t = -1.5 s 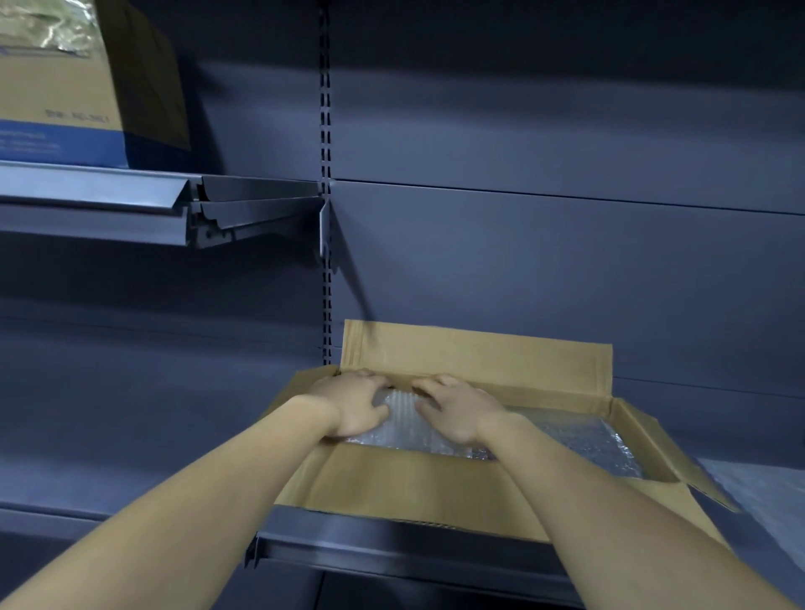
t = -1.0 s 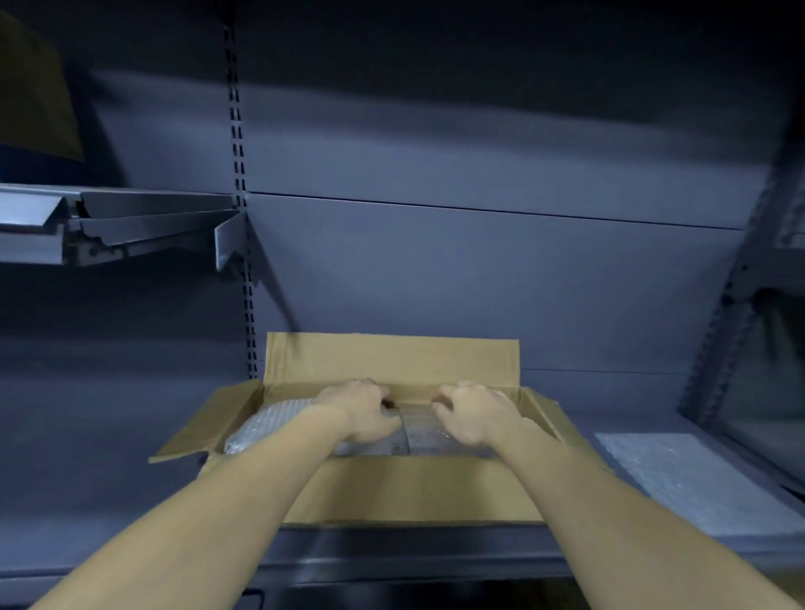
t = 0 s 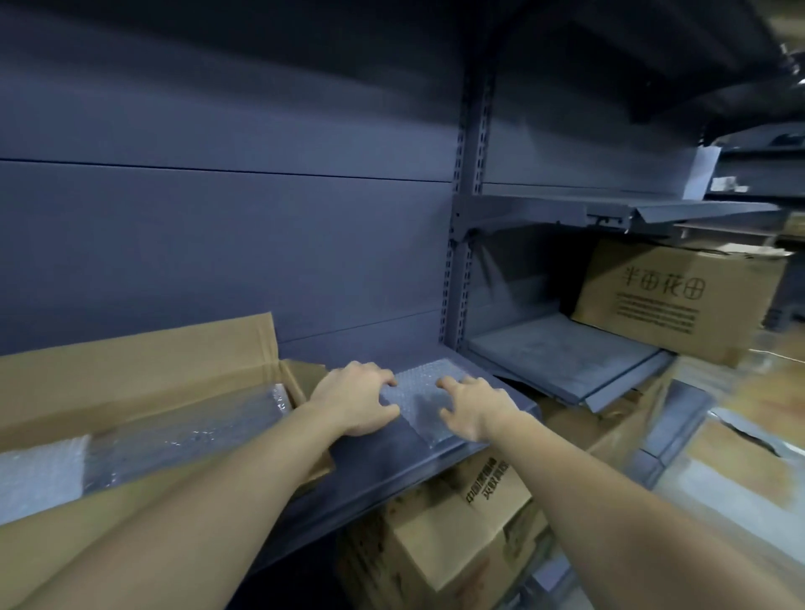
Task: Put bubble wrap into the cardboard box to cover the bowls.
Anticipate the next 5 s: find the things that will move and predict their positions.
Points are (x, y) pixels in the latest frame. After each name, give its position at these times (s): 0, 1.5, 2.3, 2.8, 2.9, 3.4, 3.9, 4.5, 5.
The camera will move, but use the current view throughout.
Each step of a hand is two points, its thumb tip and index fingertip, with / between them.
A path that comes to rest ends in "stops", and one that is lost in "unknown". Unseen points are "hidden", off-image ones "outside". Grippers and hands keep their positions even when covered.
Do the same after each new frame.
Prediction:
clear bubble wrap sheet: (428, 396) (458, 391) (367, 422) (209, 453) (187, 461) (109, 444) (122, 427) stops
left hand: (395, 402)/(397, 379) (420, 384)/(431, 364) (332, 313)/(352, 294) (210, 308)/(236, 282) (179, 324)/(207, 296) (86, 365)/(106, 334) (124, 386)/(137, 354) (169, 455)/(177, 415) (154, 467)/(170, 423)
right hand: (440, 405)/(439, 377) (501, 384)/(497, 377) (423, 303)/(436, 295) (329, 303)/(343, 297) (303, 316)/(315, 308) (229, 343)/(235, 343) (203, 388)/(194, 360) (172, 449)/(191, 403) (177, 450)/(187, 399)

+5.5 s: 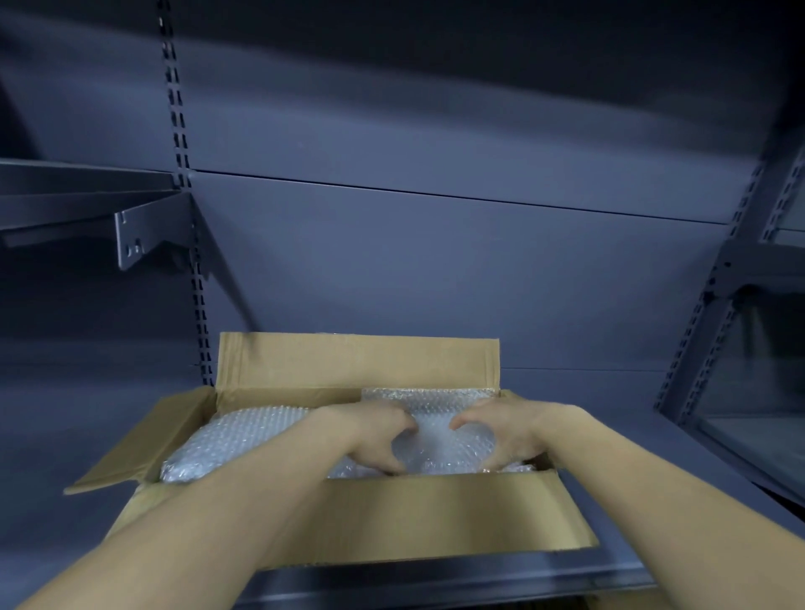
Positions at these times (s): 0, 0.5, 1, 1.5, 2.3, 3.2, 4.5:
left hand: (407, 468)/(412, 427) (410, 478)/(430, 426) (397, 473)/(436, 423) (380, 467)/(432, 425) (427, 437)/(424, 415) (437, 438)/(410, 417) (433, 414)/(408, 401)
right hand: (475, 466)/(449, 419) (492, 467)/(452, 426) (499, 462)/(458, 423) (516, 445)/(454, 419) (446, 420)/(443, 410) (445, 418)/(451, 408) (443, 407)/(452, 400)

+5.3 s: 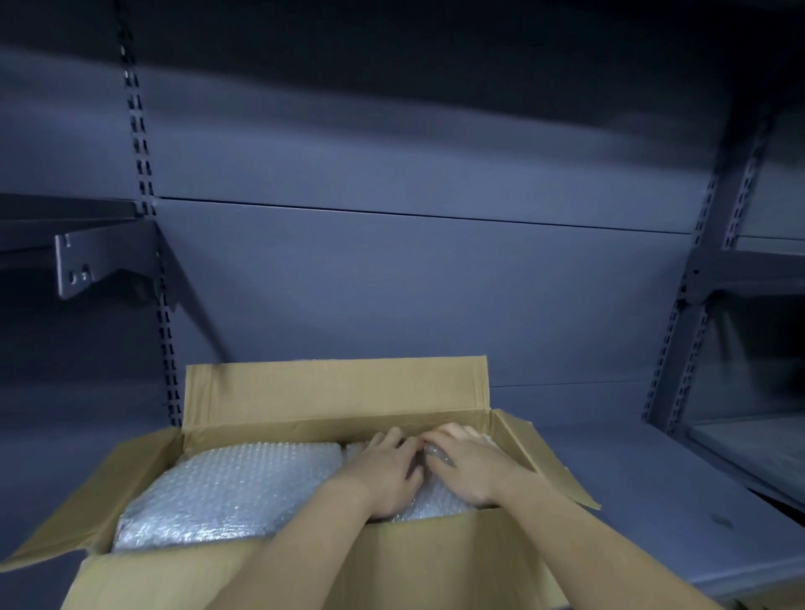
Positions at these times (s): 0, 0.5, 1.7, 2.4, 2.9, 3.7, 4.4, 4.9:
clear bubble wrap sheet: (430, 485) (442, 474) (393, 492) (393, 492) (392, 483) (396, 484) (405, 481) (401, 476)
left hand: (423, 463)/(420, 446) (424, 454)/(423, 431) (283, 451)/(295, 425) (272, 471)/(262, 440) (306, 478)/(310, 446) (303, 469)/(305, 436) (339, 469)/(339, 440) (382, 478)/(377, 445)
right hand: (425, 450)/(416, 432) (462, 428)/(446, 416) (354, 430)/(352, 415) (301, 460)/(311, 449) (407, 443)/(398, 437) (396, 447)/(394, 428) (421, 446)/(427, 423) (425, 462)/(434, 431)

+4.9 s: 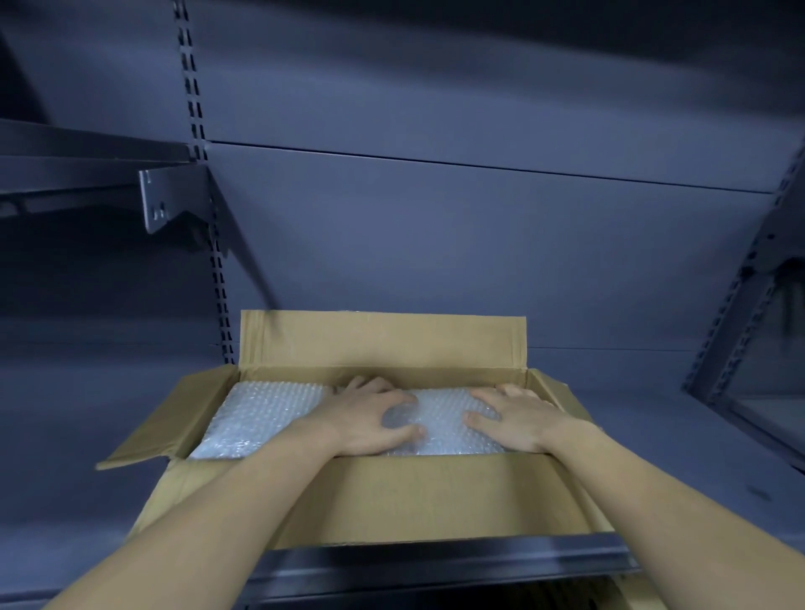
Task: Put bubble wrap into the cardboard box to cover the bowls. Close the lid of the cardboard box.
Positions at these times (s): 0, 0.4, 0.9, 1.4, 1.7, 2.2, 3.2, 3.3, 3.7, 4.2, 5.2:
clear bubble wrap sheet: (450, 421) (434, 433) (445, 436) (451, 495) stops
long brown cardboard box: (380, 444) (380, 444) (380, 444) (380, 444) (380, 444) (390, 450) (373, 452) (372, 453) (379, 449) (394, 440) (388, 459)
left hand: (423, 424)/(416, 394) (345, 406)/(334, 379) (346, 400)/(338, 374) (435, 417)/(427, 398) (498, 427)/(490, 409) (481, 423)/(475, 405) (396, 420)/(397, 407) (394, 420)/(395, 407) (293, 417)/(297, 395) (187, 431)/(184, 404) (329, 481)/(325, 405)
right hand: (463, 413)/(470, 386) (425, 406)/(432, 380) (434, 398)/(439, 378) (527, 411)/(523, 391) (592, 429)/(594, 405) (621, 417)/(628, 393) (496, 407)/(499, 382) (495, 405)/(498, 381) (457, 387)/(460, 378) (325, 391)/(336, 394) (388, 405)/(398, 407)

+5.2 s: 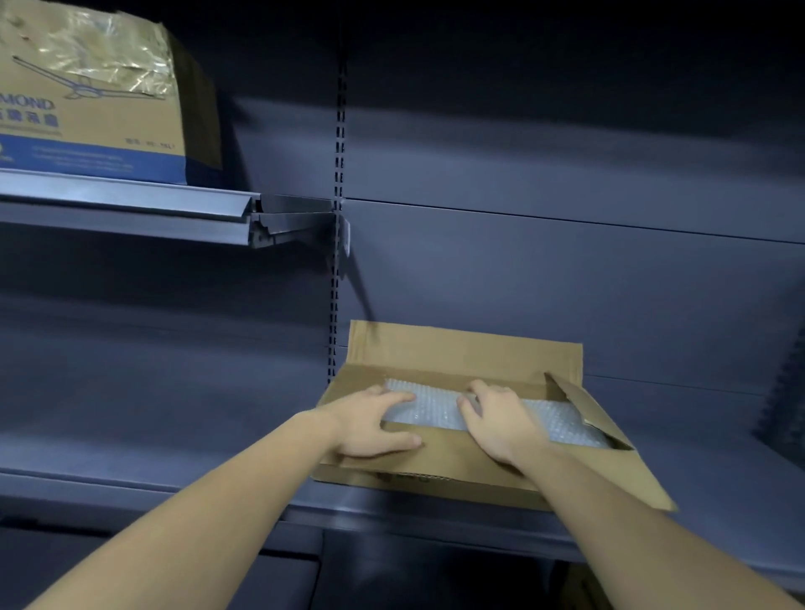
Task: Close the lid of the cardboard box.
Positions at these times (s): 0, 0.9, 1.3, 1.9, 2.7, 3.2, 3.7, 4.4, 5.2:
left hand: (423, 437)/(417, 389) (433, 426)/(428, 418) (434, 371)/(423, 339) (407, 342)/(404, 322) (400, 345)/(392, 360) (397, 369)/(394, 367) (396, 369)/(400, 362) (402, 374)/(401, 362) (415, 390)/(402, 371)
right hand: (465, 393)/(471, 399) (523, 380)/(523, 393) (534, 350)/(533, 335) (514, 353)/(512, 336) (525, 359)/(528, 380) (513, 378)/(525, 393) (464, 381)/(460, 370) (481, 390)/(485, 375) (521, 392)/(517, 381)

